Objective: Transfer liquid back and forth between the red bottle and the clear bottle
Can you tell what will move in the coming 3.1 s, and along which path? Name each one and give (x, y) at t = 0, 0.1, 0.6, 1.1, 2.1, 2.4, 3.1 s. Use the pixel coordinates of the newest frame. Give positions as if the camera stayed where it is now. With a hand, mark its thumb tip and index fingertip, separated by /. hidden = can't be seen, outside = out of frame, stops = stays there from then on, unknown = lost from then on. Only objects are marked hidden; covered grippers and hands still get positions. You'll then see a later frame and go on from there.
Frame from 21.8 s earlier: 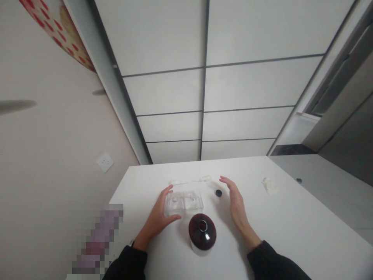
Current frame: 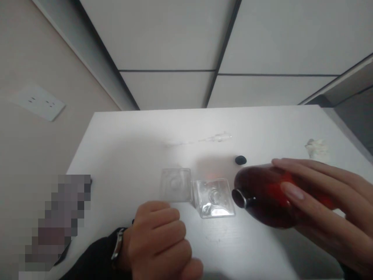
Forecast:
red bottle: (277, 196) (288, 201) outside outside outside (289, 253) (276, 245)
clear square glass bottle: (176, 185) (176, 185) (176, 185) (187, 197) (209, 231) stops
clear square glass bottle: (213, 198) (213, 198) (213, 198) (218, 182) (215, 176) stops
left hand: (205, 246)/(168, 268) (207, 248)/(177, 266) (214, 241)/(215, 224) (210, 216)/(211, 196) (179, 227)/(172, 232) (182, 225)/(178, 230) (159, 218)/(144, 257)
right hand: (287, 198)/(278, 189) (287, 202)/(305, 185) outside outside outside/(327, 251) (290, 255)/(304, 244) (292, 244)/(271, 242)

